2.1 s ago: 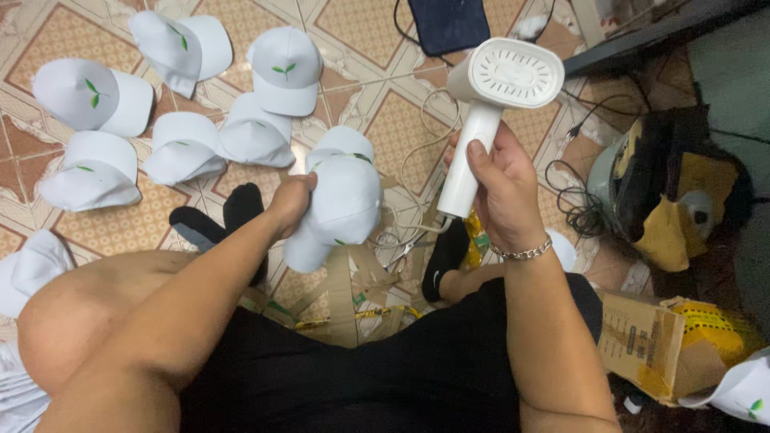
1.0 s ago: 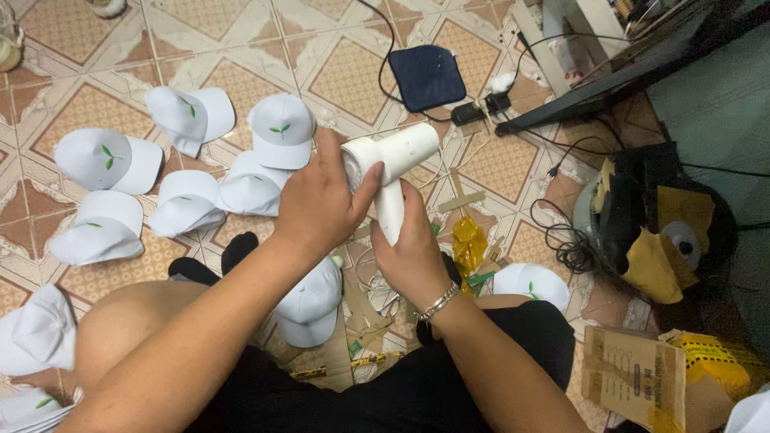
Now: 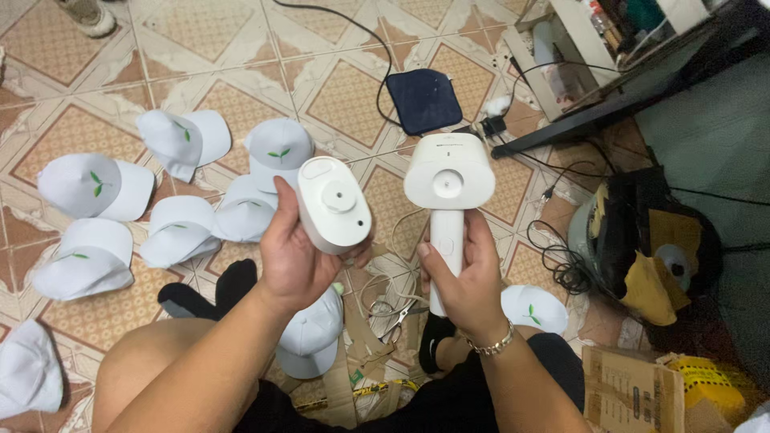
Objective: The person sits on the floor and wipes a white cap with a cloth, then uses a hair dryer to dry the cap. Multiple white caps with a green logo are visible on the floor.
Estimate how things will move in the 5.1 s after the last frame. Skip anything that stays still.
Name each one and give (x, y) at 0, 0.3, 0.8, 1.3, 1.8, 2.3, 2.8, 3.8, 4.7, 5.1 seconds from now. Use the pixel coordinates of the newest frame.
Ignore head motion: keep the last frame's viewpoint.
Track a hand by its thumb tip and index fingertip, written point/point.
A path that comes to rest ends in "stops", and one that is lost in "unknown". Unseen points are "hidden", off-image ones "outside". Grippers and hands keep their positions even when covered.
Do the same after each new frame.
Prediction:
white oval steamer water tank: (333, 204) (344, 211) (363, 239) (358, 236) (361, 242) (357, 223) (353, 210) (351, 213) (341, 201) (343, 204)
left hand: (273, 175)/(351, 194) (282, 182)/(358, 187) (303, 189)/(395, 185) (302, 183)/(392, 188) (299, 188)/(395, 195) (327, 189)/(384, 174) (336, 222)/(344, 164) (311, 188)/(354, 169) (309, 184)/(342, 166) (314, 184)/(348, 166)
right hand: (422, 246)/(443, 206) (420, 263)/(441, 218) (419, 263)/(437, 222) (415, 259)/(432, 220) (416, 259)/(433, 215) (422, 250)/(437, 214) (423, 248)/(441, 211) (421, 248)/(437, 210) (451, 245)/(438, 206) (467, 243)/(445, 207)

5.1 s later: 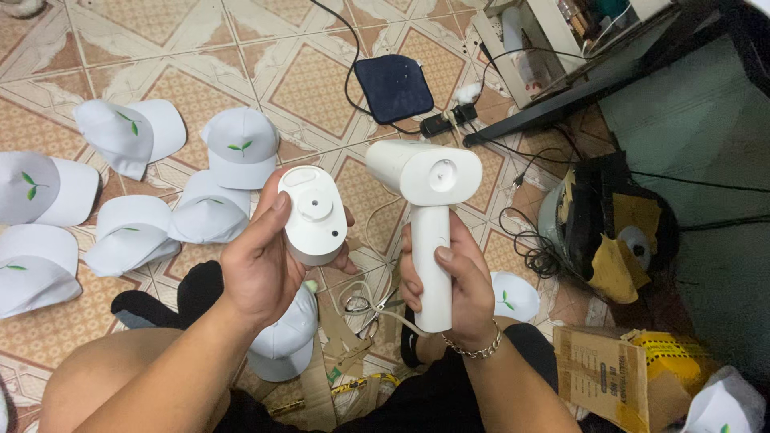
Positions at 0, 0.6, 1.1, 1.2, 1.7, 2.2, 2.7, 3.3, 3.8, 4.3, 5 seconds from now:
white handheld garment steamer: (430, 201) (443, 189) (564, 153) (590, 152) (670, 172) (645, 176) (494, 177) (515, 169) (570, 171) (619, 195) (434, 187)
white oval steamer water tank: (313, 214) (280, 216) (212, 212) (221, 211) (256, 217) (274, 220) (311, 212) (317, 210) (320, 218) (319, 220) (326, 210)
left hand: (280, 194)/(317, 173) (243, 204)/(278, 166) (157, 215)/(196, 165) (170, 219)/(203, 167) (225, 226)/(237, 168) (207, 202)/(258, 157) (278, 180)/(299, 162) (272, 184)/(316, 166) (269, 178)/(334, 151) (273, 181)/(333, 163) (295, 190)/(316, 174)
right hand: (444, 251)/(421, 214) (469, 236)/(432, 215) (591, 210)/(543, 164) (617, 209)/(570, 164) (675, 233)/(654, 190) (653, 234)/(619, 185) (491, 227)/(478, 192) (498, 207)/(492, 169) (598, 227)/(546, 182) (633, 244)/(597, 215) (426, 233)/(428, 199)

